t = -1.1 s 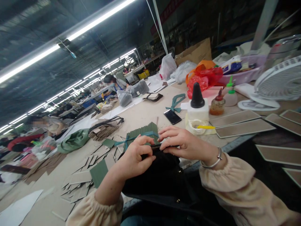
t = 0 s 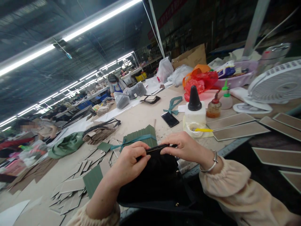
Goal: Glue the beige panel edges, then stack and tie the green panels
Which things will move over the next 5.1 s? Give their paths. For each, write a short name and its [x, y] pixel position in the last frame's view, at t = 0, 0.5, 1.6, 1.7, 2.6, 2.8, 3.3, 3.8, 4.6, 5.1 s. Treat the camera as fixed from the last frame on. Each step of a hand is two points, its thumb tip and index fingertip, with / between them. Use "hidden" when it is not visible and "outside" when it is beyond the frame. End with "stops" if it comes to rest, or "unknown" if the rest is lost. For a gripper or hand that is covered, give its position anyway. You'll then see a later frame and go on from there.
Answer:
black fabric bag: [155, 181] [155, 181] [156, 182] [156, 182] [154, 182] [150, 185] [151, 184] [152, 184] [148, 186] [149, 187]
left hand: [149, 155]/[147, 165] [148, 154]/[145, 164] [147, 154]/[144, 162] [147, 153]/[144, 161] [147, 154]/[144, 162] [143, 154]/[141, 161] [142, 152]/[140, 160] [142, 153]/[141, 161] [137, 154]/[135, 161] [137, 154]/[135, 161]
right hand: [161, 152]/[159, 149] [160, 151]/[162, 152] [155, 150]/[159, 153] [155, 149]/[159, 152] [153, 151]/[157, 154] [153, 150]/[157, 153] [153, 149]/[157, 152] [149, 156]/[150, 151] [149, 150]/[152, 152] [148, 152]/[150, 149]

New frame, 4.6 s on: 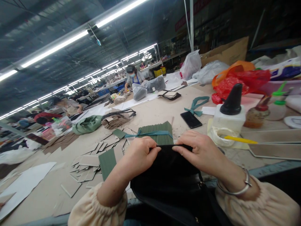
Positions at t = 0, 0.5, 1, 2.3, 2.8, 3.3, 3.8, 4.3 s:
black fabric bag: [170, 185] [171, 186] [168, 188] [176, 189] [176, 191] [180, 189] [176, 188] [176, 188]
left hand: [160, 148]/[157, 155] [159, 148]/[156, 154] [159, 155]/[154, 158] [160, 147]/[156, 155] [155, 162]/[151, 169] [157, 146]/[154, 157] [154, 145]/[150, 156] [153, 144]/[147, 154]
right hand: [175, 147]/[177, 149] [173, 148]/[174, 146] [168, 147]/[171, 153] [176, 149]/[176, 149] [171, 149]/[175, 154] [175, 148]/[179, 153] [172, 148]/[176, 153] [170, 148]/[174, 152]

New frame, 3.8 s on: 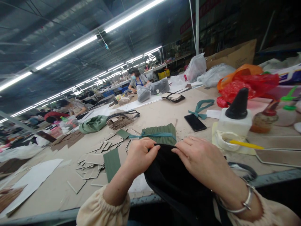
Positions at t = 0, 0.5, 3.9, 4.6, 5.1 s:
black fabric bag: [180, 188] [180, 188] [186, 205] [180, 199] [183, 200]
right hand: [176, 149]/[180, 154] [174, 149]/[178, 153] [182, 151]/[186, 149] [175, 155]/[181, 158] unknown

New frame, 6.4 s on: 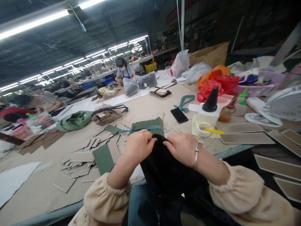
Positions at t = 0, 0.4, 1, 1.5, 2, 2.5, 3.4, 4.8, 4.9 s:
black fabric bag: [173, 181] [176, 181] [175, 177] [176, 175] [171, 176] [166, 182] [167, 181] [165, 175] [165, 175]
left hand: [155, 139]/[150, 145] [155, 137]/[151, 140] [154, 136]/[152, 138] [153, 136]/[152, 138] [146, 152]/[141, 134] [139, 149]/[138, 142] [139, 145]/[136, 152] [143, 145]/[145, 148] [143, 144]/[144, 147]
right hand: [165, 142]/[170, 146] [164, 141]/[170, 144] [160, 138]/[167, 142] [158, 136]/[166, 140] [157, 135]/[161, 137] [160, 135]/[163, 138] [160, 135]/[163, 138] [149, 142]/[151, 143] [150, 141]/[152, 142]

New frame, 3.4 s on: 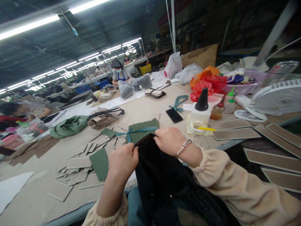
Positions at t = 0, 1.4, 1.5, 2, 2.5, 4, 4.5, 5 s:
black fabric bag: [164, 180] [161, 174] [161, 173] [162, 173] [163, 175] [162, 171] stops
left hand: [136, 147]/[133, 154] [139, 146]/[141, 149] [139, 146]/[141, 148] [139, 147]/[140, 144] [141, 147]/[145, 143] [140, 142]/[140, 145] stops
right hand: [155, 136]/[158, 139] [145, 143]/[147, 144] [146, 142]/[148, 143] [148, 140]/[150, 141] [149, 140]/[150, 142] [151, 136]/[149, 137] stops

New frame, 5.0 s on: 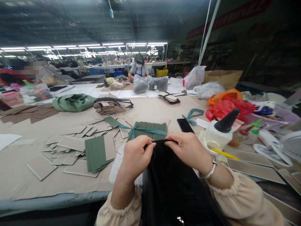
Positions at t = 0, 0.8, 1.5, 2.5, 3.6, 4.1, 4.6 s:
black fabric bag: [176, 188] [174, 189] [173, 188] [166, 189] [155, 199] [165, 207] [163, 204]
left hand: [153, 143]/[153, 147] [152, 144]/[152, 147] [146, 144]/[149, 146] [143, 151]/[142, 160] [141, 149]/[137, 155] [147, 146]/[139, 148] [142, 148]/[136, 154]
right hand: [166, 142]/[165, 144] [162, 142]/[162, 144] [161, 142]/[161, 143] [149, 144]/[148, 142] [182, 175]/[178, 138] [182, 197]/[180, 149] [190, 177]/[177, 165]

